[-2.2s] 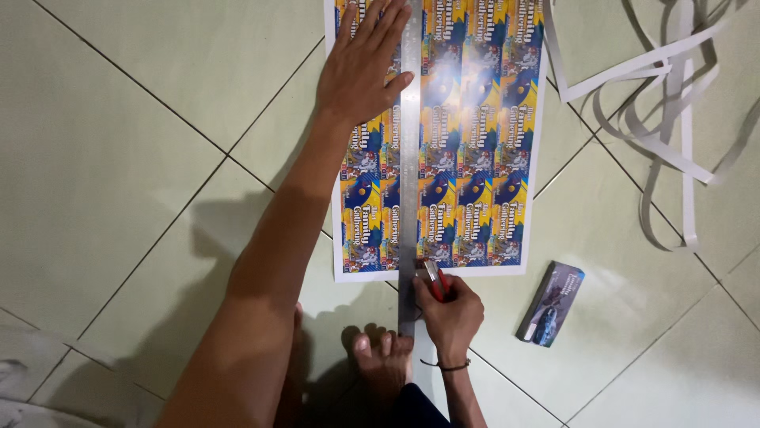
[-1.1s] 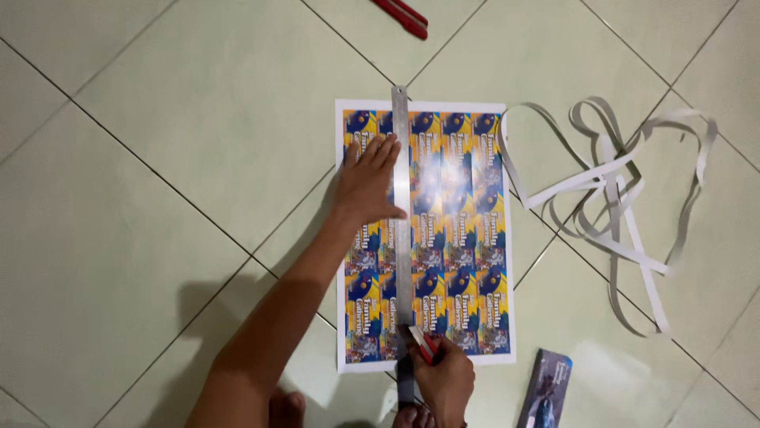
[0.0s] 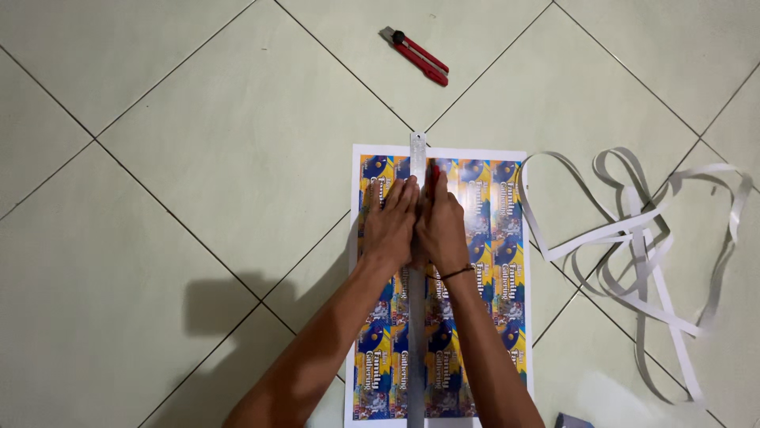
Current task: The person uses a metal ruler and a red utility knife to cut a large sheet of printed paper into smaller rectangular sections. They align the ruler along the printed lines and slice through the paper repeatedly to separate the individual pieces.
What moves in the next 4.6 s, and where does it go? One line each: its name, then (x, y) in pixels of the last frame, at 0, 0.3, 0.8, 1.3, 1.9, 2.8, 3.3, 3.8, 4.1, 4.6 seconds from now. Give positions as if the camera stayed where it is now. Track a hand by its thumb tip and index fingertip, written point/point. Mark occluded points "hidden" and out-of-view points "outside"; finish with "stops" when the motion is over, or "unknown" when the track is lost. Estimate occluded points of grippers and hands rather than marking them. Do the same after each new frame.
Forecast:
long metal ruler: (417, 295) (417, 292) (415, 292) (416, 295) (414, 293) (408, 284) (411, 275) (407, 276) (409, 273) (407, 279)
red utility knife: (435, 183) (428, 175) (428, 229) (428, 249) (427, 316) (416, 363) (416, 370) (411, 406) (412, 403) outside
left hand: (410, 240)/(420, 191) (406, 241)/(411, 214) (401, 247)/(417, 195) (405, 271)/(416, 243) (417, 299)/(416, 249) (406, 329)/(407, 299) (405, 376)/(410, 298) (404, 391)/(406, 298) (405, 387)/(411, 322) (400, 399)/(408, 320)
right hand: (426, 210)/(442, 178) (421, 206)/(434, 171) (413, 268)/(432, 221) (420, 301)/(435, 246) (419, 358)/(436, 312) outside/(426, 364) outside/(424, 371) outside/(420, 415) outside/(419, 410) outside

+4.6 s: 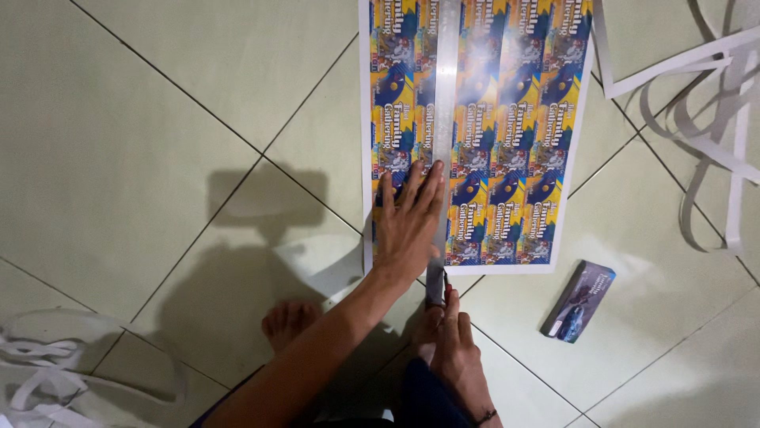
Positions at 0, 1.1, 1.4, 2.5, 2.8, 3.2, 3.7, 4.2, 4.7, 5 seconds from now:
colorful printed paper sheet: (473, 128) (473, 128) (478, 143) (513, 125) stops
long metal ruler: (443, 136) (449, 156) (444, 146) (464, 149) (461, 136) (453, 134) (456, 127) stops
red utility knife: (449, 294) (450, 307) (467, 306) (470, 308) (464, 297) (457, 300) (462, 298) (461, 302) stops
left hand: (438, 264)/(447, 184) (437, 281)/(444, 205) (400, 249)/(393, 167) (464, 109)/(454, 46) (470, 104)/(456, 38) (461, 103)/(455, 40) stops
right hand: (429, 341)/(455, 298) (429, 321)/(451, 332) (447, 314)/(460, 320) (449, 307)/(474, 295) (444, 297)/(470, 285) (439, 299)/(463, 287) (440, 300)/(469, 286) (443, 302)/(461, 291) stops

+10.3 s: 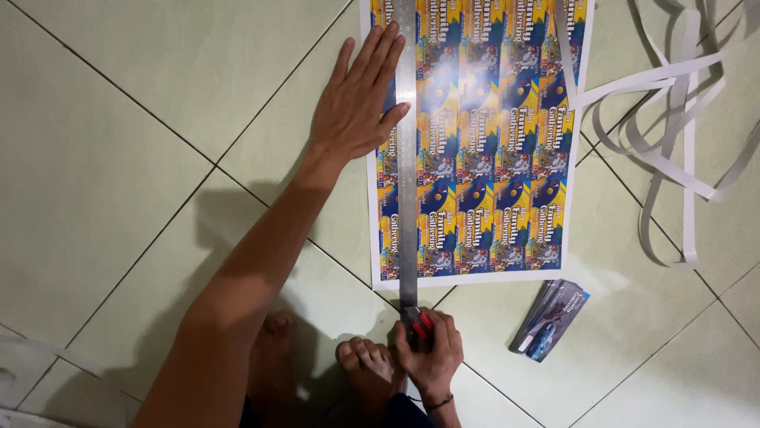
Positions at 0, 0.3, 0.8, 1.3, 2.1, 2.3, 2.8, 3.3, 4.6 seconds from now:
red utility knife: (419, 328) (420, 327) (419, 327) (420, 327) (420, 327) (420, 327) (442, 305) (443, 294) outside
left hand: (412, 108)/(405, 46) (411, 108)/(405, 45) (412, 108)/(404, 46) (411, 108)/(405, 47) (412, 109)/(405, 45) (413, 108)/(405, 46) (410, 111)/(403, 48) (409, 113)/(401, 46) (411, 114)/(415, 4)
right hand: (402, 329)/(421, 319) (404, 330)/(421, 319) (403, 329)/(421, 319) (403, 329)/(421, 318) (403, 329)/(420, 318) (403, 330)/(420, 318) (421, 307)/(435, 315) (418, 305)/(437, 319) outside

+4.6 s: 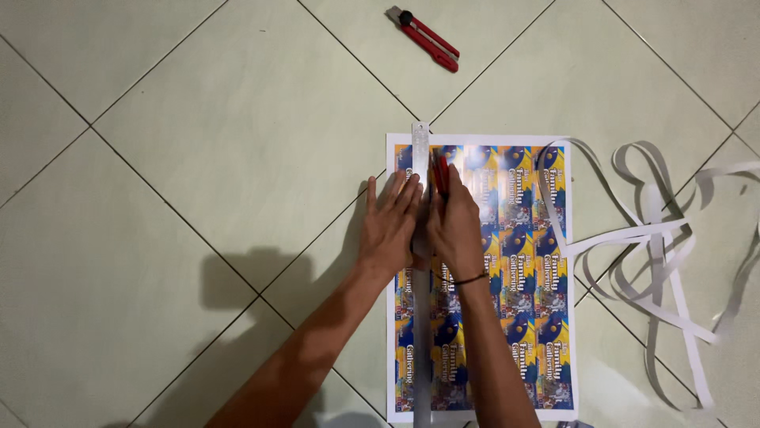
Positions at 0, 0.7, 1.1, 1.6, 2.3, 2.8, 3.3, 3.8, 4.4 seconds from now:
red utility knife: (442, 176) (429, 161) (428, 161) (428, 159) (428, 226) (430, 234) (432, 283) (431, 336) (432, 349)
left hand: (419, 264)/(422, 192) (405, 258)/(421, 195) (405, 251)/(417, 201) (406, 254)/(412, 218) (398, 248)/(418, 192) (399, 254)/(422, 228) (416, 286)/(419, 252) (421, 309)/(419, 252) (417, 349)/(419, 283)
right hand: (439, 200)/(452, 171) (420, 195)/(438, 163) (419, 194)/(437, 161) (420, 194)/(438, 161) (419, 273)/(427, 234) (418, 283)/(439, 234) (424, 336)/(440, 287) (431, 388)/(435, 341) (416, 418)/(441, 355)

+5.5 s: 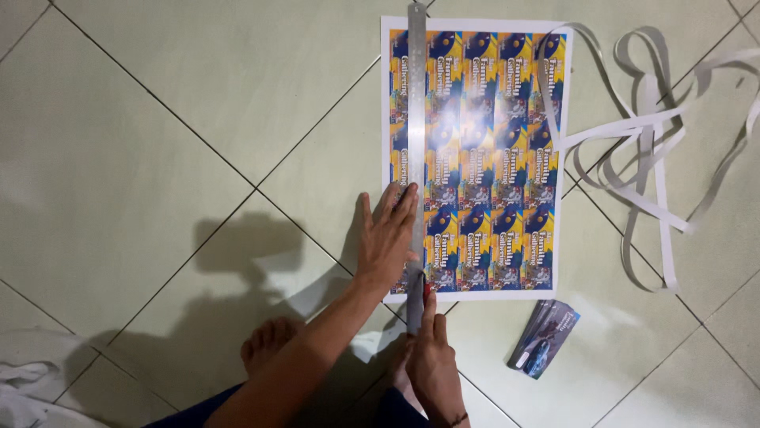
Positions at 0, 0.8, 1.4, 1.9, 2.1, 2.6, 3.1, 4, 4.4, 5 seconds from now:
colorful printed paper sheet: (474, 164) (474, 164) (474, 164) (482, 179) (480, 180) (477, 184) (413, 199) (350, 188) (347, 187) (340, 186)
long metal ruler: (416, 174) (412, 175) (412, 201) (414, 191) (427, 199) (511, 206) (507, 208) (467, 203) (443, 195) (425, 186)
red utility knife: (426, 292) (422, 317) (425, 325) (431, 327) (457, 338) (474, 354) (475, 351) (459, 344) (444, 333) (430, 326)
left hand: (416, 266)/(418, 201) (417, 279)/(414, 201) (415, 294)/(414, 219) (404, 264)/(398, 206) (404, 268)/(417, 192) (411, 264)/(456, 243) (456, 332)/(451, 259) (431, 193)/(390, 152) (428, 184)/(429, 143) (432, 134)/(423, 77)
right hand: (414, 347)/(434, 301) (409, 360)/(428, 326) (403, 340)/(428, 354) (366, 380)/(369, 377) (442, 337)/(450, 330) (456, 351)/(473, 346) (458, 342)/(474, 339) (442, 343)/(459, 330) (428, 335)/(449, 319) (412, 327)/(435, 311)

